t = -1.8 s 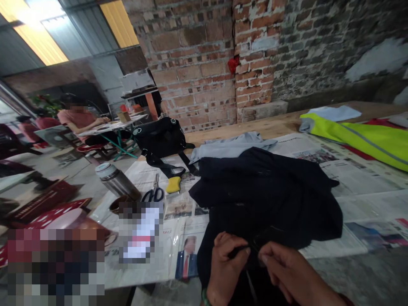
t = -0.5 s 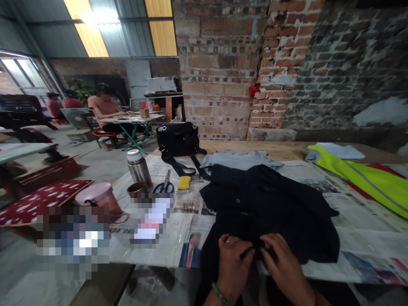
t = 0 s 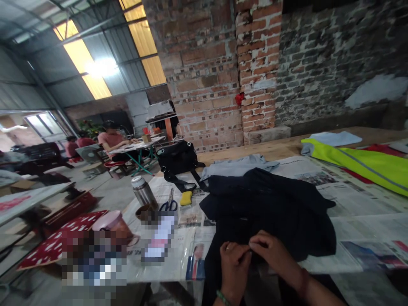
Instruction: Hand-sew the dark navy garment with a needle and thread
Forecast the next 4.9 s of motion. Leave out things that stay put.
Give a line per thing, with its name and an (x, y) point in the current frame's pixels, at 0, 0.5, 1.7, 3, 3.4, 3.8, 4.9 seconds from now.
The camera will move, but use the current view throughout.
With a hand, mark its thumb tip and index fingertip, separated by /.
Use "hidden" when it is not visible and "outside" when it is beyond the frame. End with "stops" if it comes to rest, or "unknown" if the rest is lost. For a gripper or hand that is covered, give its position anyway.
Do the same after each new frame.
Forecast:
sewing needle with thread: (254, 237) (255, 229) (260, 177) hidden hidden hidden hidden
left hand: (247, 253)/(255, 252) (246, 251)/(252, 261) (243, 255)/(245, 256) (243, 249)/(247, 255) (242, 246)/(246, 255) (242, 247)/(248, 256) (241, 248)/(244, 252)
right hand: (250, 243)/(248, 247) (255, 215)/(254, 220) (260, 178)/(256, 178) (246, 241)/(236, 244) (255, 245)/(245, 239) (247, 249)/(242, 253) unknown

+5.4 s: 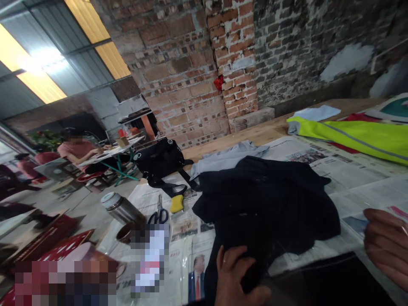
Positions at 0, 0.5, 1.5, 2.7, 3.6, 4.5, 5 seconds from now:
dark navy garment: (263, 208) (263, 208) (265, 196) (266, 197) (269, 196) (271, 200) (267, 189)
sewing needle with thread: hidden (386, 203) (301, 180) (259, 234) hidden hidden (254, 205)
left hand: (264, 287)/(256, 263) (258, 284)/(253, 269) (248, 227)/(251, 229) (250, 235)/(256, 233) (248, 237)/(256, 233) (251, 240)/(256, 232) (246, 231)/(250, 237)

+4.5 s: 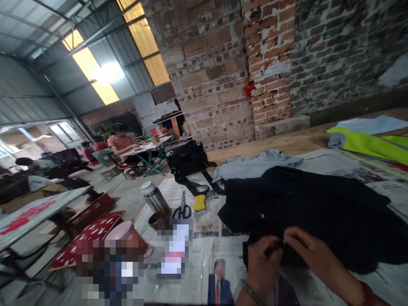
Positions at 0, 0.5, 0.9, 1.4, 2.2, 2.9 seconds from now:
dark navy garment: (305, 214) (300, 202) (295, 214) (296, 214) (300, 206) (302, 210)
sewing needle with thread: hidden (285, 216) (302, 175) (324, 151) (300, 201) (277, 248)
left hand: (277, 253)/(285, 245) (272, 242)/(276, 249) (271, 241)/(273, 246) (272, 243)/(276, 252) (275, 246)/(279, 251) (277, 244)/(282, 246)
right hand: (285, 236)/(283, 241) (287, 204)/(286, 207) (301, 176)/(302, 173) (322, 156)/(323, 154) (284, 232)/(278, 241) (277, 233)/(263, 227)

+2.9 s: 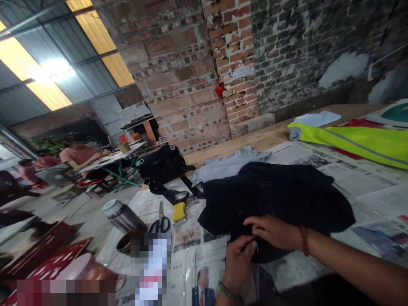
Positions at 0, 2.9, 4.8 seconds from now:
dark navy garment: (274, 204) (275, 214) (275, 214)
left hand: (256, 243)/(261, 244) outside/(246, 304) outside
right hand: (256, 231)/(243, 228) (264, 267)/(258, 263) (264, 251)/(262, 249)

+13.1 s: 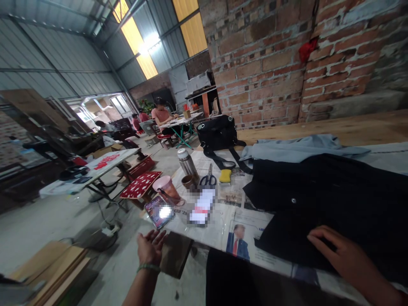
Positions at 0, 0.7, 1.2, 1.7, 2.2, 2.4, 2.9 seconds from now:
dark navy garment: (338, 211) (338, 211) (343, 207) (351, 193) (355, 215) (355, 217) (338, 217)
sewing needle with thread: hidden hidden hidden (321, 204) (357, 140) (372, 128) hidden
right hand: (309, 238)/(308, 239) (311, 247)/(307, 244) (316, 239)/(309, 235) (324, 201)/(319, 202) (347, 146)/(349, 143) (361, 131)/(366, 131) (326, 186)/(323, 186)

